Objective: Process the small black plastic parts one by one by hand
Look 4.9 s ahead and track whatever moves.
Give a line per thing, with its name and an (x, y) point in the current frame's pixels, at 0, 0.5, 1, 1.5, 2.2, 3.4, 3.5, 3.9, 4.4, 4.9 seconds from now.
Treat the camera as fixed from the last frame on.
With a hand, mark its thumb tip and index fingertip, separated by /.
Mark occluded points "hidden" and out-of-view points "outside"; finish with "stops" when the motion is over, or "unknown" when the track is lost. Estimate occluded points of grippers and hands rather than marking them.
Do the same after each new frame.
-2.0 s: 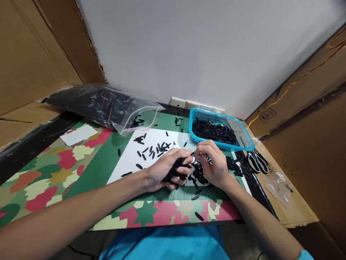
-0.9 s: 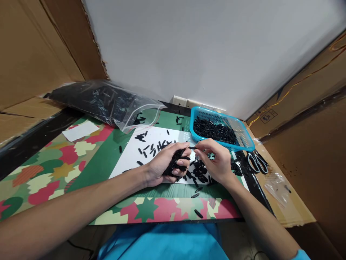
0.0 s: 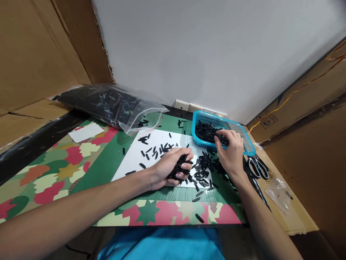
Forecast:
small black plastic part: hidden hidden hidden (194, 153) (193, 149) (193, 150) (193, 149) (194, 149) (194, 149) (213, 134)
right hand: (216, 136)/(216, 135) (189, 161)/(183, 161) (192, 162)/(186, 162) (201, 156)/(197, 156) (198, 152)/(195, 151) (197, 152)/(197, 144) (196, 153)/(196, 147) (198, 151)/(197, 147) (197, 152)/(198, 146) (216, 137)/(213, 136)

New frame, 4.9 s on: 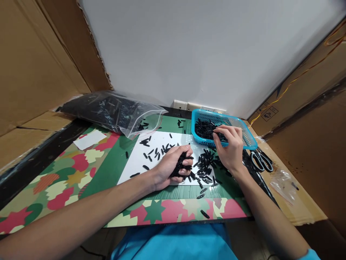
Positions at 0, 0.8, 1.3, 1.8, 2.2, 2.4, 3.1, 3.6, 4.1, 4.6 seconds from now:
small black plastic part: hidden (195, 148) (193, 149) (192, 148) (202, 142) (212, 134) hidden hidden hidden hidden
left hand: (194, 147)/(187, 156) (190, 139)/(184, 150) (195, 143)/(186, 157) stops
right hand: (216, 134)/(212, 133) (201, 149)/(199, 152) (197, 151)/(197, 153) (197, 150)/(195, 151) (205, 143)/(204, 147) (213, 135)/(212, 139) (190, 158)/(185, 157) (198, 153)/(193, 155) (197, 153)/(193, 153) (197, 150)/(194, 153)

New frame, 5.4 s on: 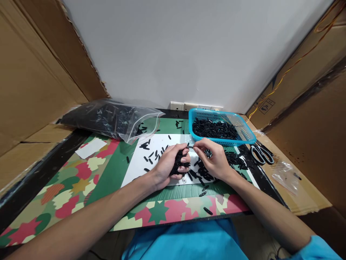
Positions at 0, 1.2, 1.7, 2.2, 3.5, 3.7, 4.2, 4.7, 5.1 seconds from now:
small black plastic part: (190, 147) (198, 139) hidden hidden hidden hidden hidden hidden hidden
small black plastic part: hidden hidden hidden (183, 161) (186, 154) (188, 153) (191, 150) stops
left hand: (190, 143)/(184, 154) (189, 144)/(183, 153) (188, 143)/(181, 152) (186, 142)/(180, 151) (181, 139)/(176, 148) (186, 141)/(181, 153) (190, 143)/(184, 157) stops
right hand: (195, 148)/(194, 152) (203, 142)/(201, 144) (193, 157)/(190, 156) (188, 163)/(184, 164) (196, 154)/(190, 157) (198, 154)/(192, 156) (198, 152)/(195, 154) (195, 152)/(192, 153) (195, 151)/(193, 154)

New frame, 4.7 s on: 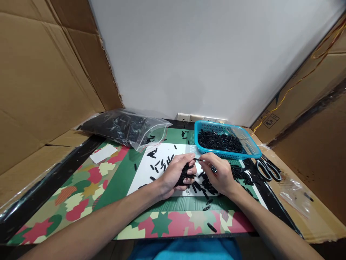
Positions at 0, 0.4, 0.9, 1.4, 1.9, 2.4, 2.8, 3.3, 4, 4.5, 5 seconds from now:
small black plastic part: (197, 160) (197, 158) (197, 158) (199, 159) (198, 158) (198, 158) (199, 157) (197, 159) (210, 146) hidden hidden
right hand: (202, 162)/(199, 163) (202, 161)/(199, 164) (202, 162)/(201, 164) (202, 159)/(201, 160) (202, 160)/(203, 157) (202, 160)/(201, 157) (201, 159)/(202, 155) (199, 160)/(199, 161) (214, 147)/(211, 149) (194, 165)/(195, 168) (202, 157)/(203, 160)

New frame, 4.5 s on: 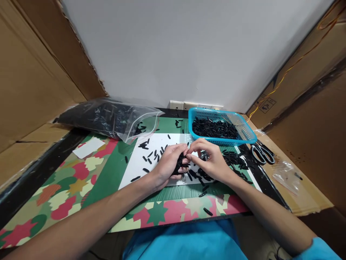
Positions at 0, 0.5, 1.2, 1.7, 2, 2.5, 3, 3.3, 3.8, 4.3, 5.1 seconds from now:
small black plastic part: hidden (191, 147) (192, 147) (191, 147) (191, 147) (191, 147) (191, 149) (191, 151) (193, 155) (192, 150) (191, 148)
left hand: (191, 143)/(185, 155) (189, 142)/(183, 152) (192, 143)/(185, 155) (191, 143)/(184, 154) (190, 144)/(184, 155) (190, 144)/(183, 155) (192, 144)/(184, 156) (195, 146)/(185, 156) (200, 151)/(189, 160) (193, 144)/(184, 155) (190, 144)/(182, 155)
right hand: (187, 155)/(188, 158) (195, 146)/(196, 149) (196, 148)/(196, 150) (196, 149)/(195, 150) (196, 149)/(194, 150) (194, 149)/(194, 150) (195, 151)/(193, 154) (196, 153)/(191, 156) (194, 157)/(198, 167) (198, 150)/(196, 156) (196, 151)/(195, 155)

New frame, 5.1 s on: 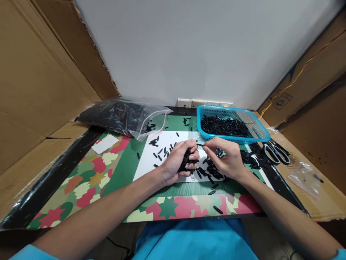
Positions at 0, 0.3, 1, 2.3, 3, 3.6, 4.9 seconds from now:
small black plastic part: hidden hidden (194, 155) (199, 147) (199, 147) (199, 146) hidden
right hand: (206, 148)/(204, 152) (222, 128)/(223, 127) (201, 157)/(195, 158) (207, 148)/(202, 150) (203, 148)/(201, 149) (203, 148)/(203, 150) (198, 156)/(198, 158)

